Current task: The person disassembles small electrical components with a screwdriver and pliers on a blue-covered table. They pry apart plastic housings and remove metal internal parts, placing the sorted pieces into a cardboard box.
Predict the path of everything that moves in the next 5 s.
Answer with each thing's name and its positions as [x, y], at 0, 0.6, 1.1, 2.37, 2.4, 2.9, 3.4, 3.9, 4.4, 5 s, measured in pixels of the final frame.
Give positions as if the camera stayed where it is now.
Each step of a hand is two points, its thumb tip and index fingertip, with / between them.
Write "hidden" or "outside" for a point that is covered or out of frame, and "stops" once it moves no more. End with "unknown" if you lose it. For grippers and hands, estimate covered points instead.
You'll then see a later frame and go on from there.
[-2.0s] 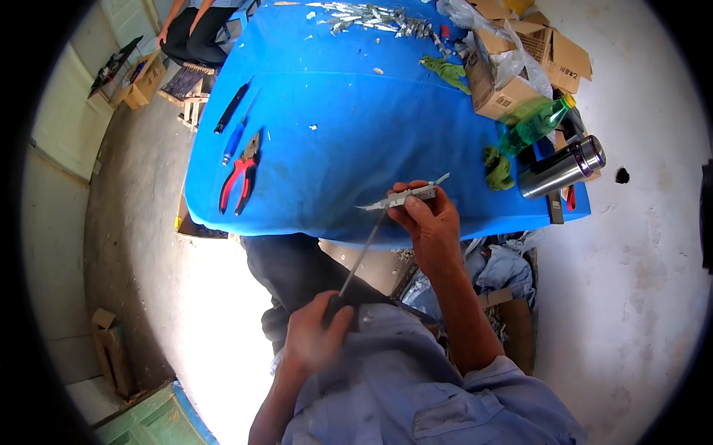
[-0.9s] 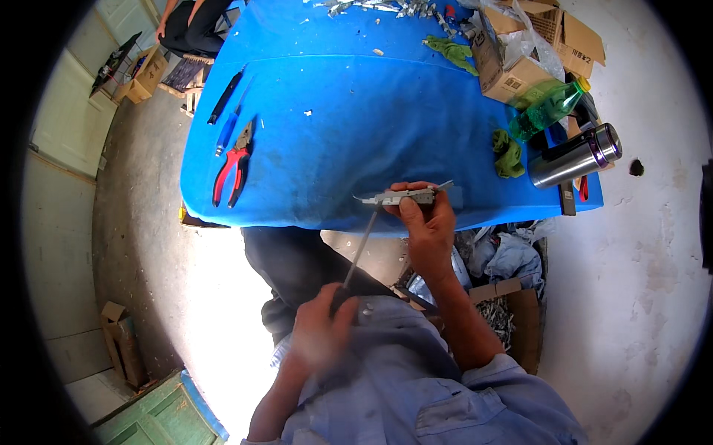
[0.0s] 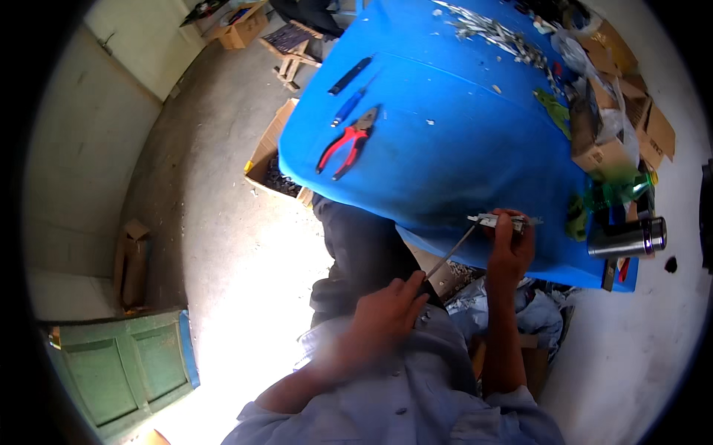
green-handled screwdriver: [437, 267] [448, 252] [422, 238] [430, 253] [431, 252] [420, 173] [444, 148] stops
grey and white electrical component: [499, 221] [499, 204] [500, 205] [500, 214] [502, 214] [510, 215] [497, 221] [484, 225] [480, 233] [453, 245]
shiny metal strip: hidden hidden hidden hidden hidden hidden hidden hidden [479, 209] [415, 134]
left hand: [420, 300]/[417, 276] [433, 297]/[422, 281] [401, 263]/[403, 254] [414, 276]/[416, 272] [414, 277]/[415, 271] [409, 206]/[399, 184] [469, 222]/[485, 190] [468, 235]/[474, 214] [463, 240]/[462, 228] [405, 158]/[401, 160]
right hand: [504, 217]/[503, 213] [486, 201]/[492, 201] [487, 204]/[492, 206] [497, 219]/[508, 199] [497, 219]/[508, 199] [502, 220]/[523, 194] [488, 228]/[514, 195] [483, 234]/[492, 211] [489, 237]/[483, 215] [465, 238]/[458, 233]

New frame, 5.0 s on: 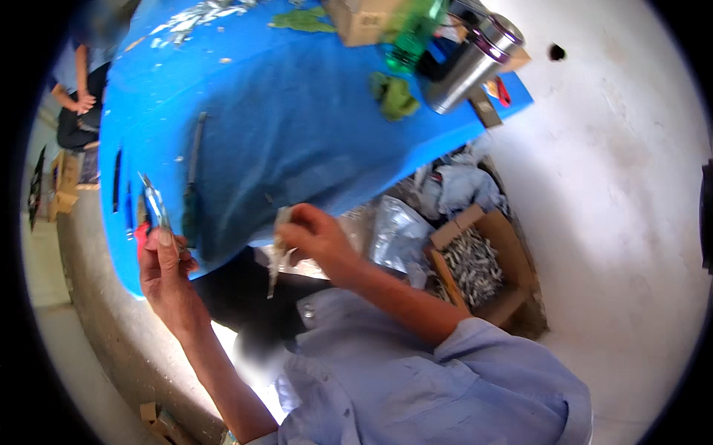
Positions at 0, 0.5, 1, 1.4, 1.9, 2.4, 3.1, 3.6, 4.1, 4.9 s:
grey and white electrical component: [278, 243] [276, 252] [291, 253] [311, 236] [350, 196] [350, 204] [320, 226] [254, 204] [242, 178] [235, 190]
left hand: [161, 235]/[168, 232] [266, 285]/[251, 260] [255, 299]/[244, 288] [259, 248]/[253, 241] [287, 217]/[280, 206] [210, 227]/[216, 227] [311, 255]/[302, 231] [254, 218]/[245, 206] [252, 210]/[239, 188] [306, 272]/[297, 260]
right hand: [280, 229]/[277, 226] [276, 240]/[278, 233] [295, 236]/[297, 228] [312, 224]/[317, 215] [360, 181]/[358, 186] [359, 194]/[357, 194] [322, 215]/[326, 211] [409, 170]/[414, 166] [474, 113]/[490, 103] [471, 128]/[483, 114]

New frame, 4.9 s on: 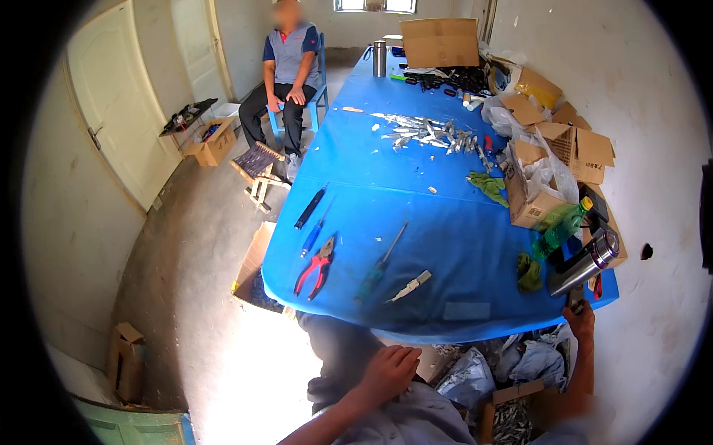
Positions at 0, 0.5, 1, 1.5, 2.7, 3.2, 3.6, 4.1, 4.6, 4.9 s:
black smartphone: [575, 297] [575, 329] [553, 315] [537, 296] [539, 302] [536, 302] [536, 304] [551, 326] [578, 343] [590, 312]
left hand: [416, 363]/[418, 352] [416, 365]/[416, 353] [405, 366]/[406, 354] [401, 363]/[404, 355] [402, 361]/[405, 354] [402, 361]/[405, 354] [402, 361]/[405, 353] [402, 361]/[405, 353] [396, 362]/[399, 354] [394, 366]/[396, 355]
right hand: [566, 310]/[578, 300] [574, 344]/[573, 329] [563, 341]/[529, 312] [541, 305]/[508, 283] [545, 307]/[512, 288] [541, 304]/[509, 285] [538, 304]/[513, 290] [549, 328]/[529, 312] [576, 343]/[560, 333] [578, 315]/[574, 312]

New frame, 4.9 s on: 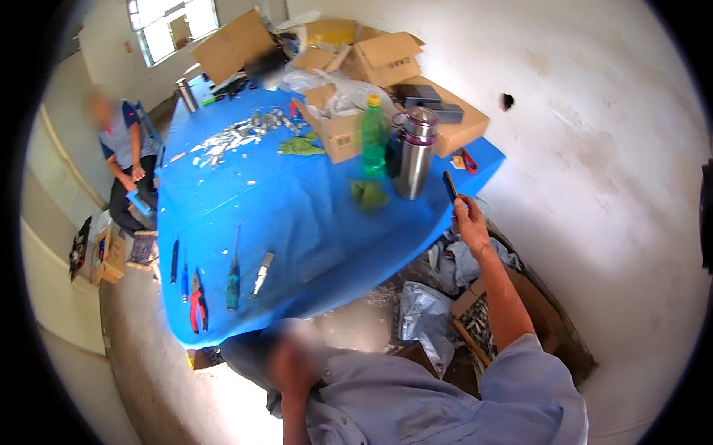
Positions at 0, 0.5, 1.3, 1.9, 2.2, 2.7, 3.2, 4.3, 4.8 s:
black smartphone: [452, 191] [437, 176] [442, 187] stops
left hand: [305, 347]/[299, 337] [309, 357]/[301, 350] [308, 360]/[305, 354] [283, 365]/[281, 363] [247, 381]/[246, 376] [238, 428]/[237, 429] [272, 425]/[264, 425] stops
right hand: [457, 200]/[456, 198] [437, 186]/[449, 168] [440, 182]/[449, 165] [410, 237]/[411, 230] [259, 197]/[255, 194] [300, 249]/[301, 245] [305, 247]/[305, 244] [305, 253]/[304, 250] [305, 254]/[304, 251]

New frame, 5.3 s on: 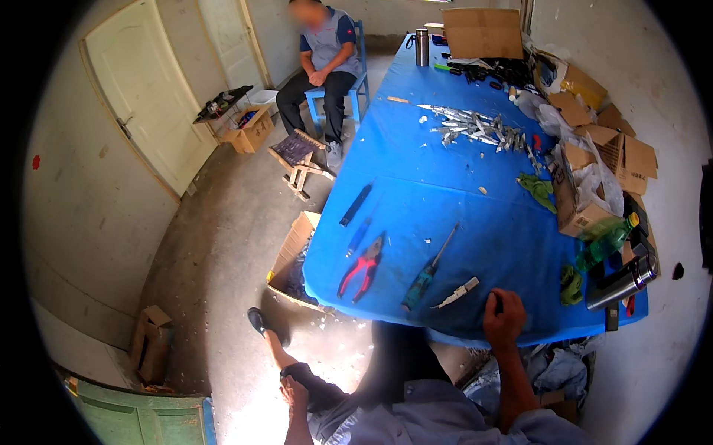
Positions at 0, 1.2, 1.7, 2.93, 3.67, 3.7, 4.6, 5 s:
grey and white electrical component: [458, 293] [458, 293] [458, 293] [455, 290] [455, 274] stops
left hand: [296, 382]/[289, 377] outside outside [439, 318]/[438, 305] [442, 282]/[447, 264] [442, 282]/[446, 264] [442, 281]/[441, 270] [443, 275]/[438, 273]
right hand: [494, 296]/[495, 293] [491, 290]/[492, 289] [492, 291]/[492, 290] [465, 292]/[459, 284] [461, 275]/[455, 277] [460, 275]/[454, 276] [462, 273]/[459, 266] [457, 278]/[462, 269]

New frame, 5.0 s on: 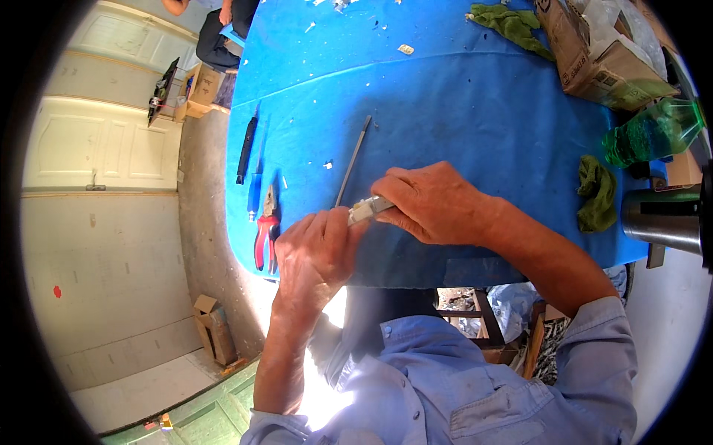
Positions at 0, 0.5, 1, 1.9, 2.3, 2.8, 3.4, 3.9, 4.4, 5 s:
grey and white electrical component: [369, 208] [372, 206] [375, 208] [374, 206] [369, 210] [372, 212] [380, 200] [388, 179] [392, 161] [384, 176]
small white plastic piece: hidden hidden hidden hidden hidden hidden hidden [372, 189] [358, 188] [341, 184]
left hand: [356, 220]/[345, 221] [363, 220]/[347, 234] [365, 221]/[354, 235] [365, 225]/[353, 234] [363, 225]/[348, 237] [365, 227]/[349, 238] [370, 217]/[362, 225] [376, 201]/[380, 214] [370, 196]/[385, 195] [360, 183]/[366, 186]
right hand: [379, 219]/[386, 201] [383, 216]/[396, 199] [384, 219]/[397, 201] [393, 216]/[389, 192] [386, 219]/[369, 191] [380, 221]/[393, 207] [385, 210]/[397, 193] [385, 192]/[400, 177] [387, 175]/[398, 159] [391, 184]/[388, 166]

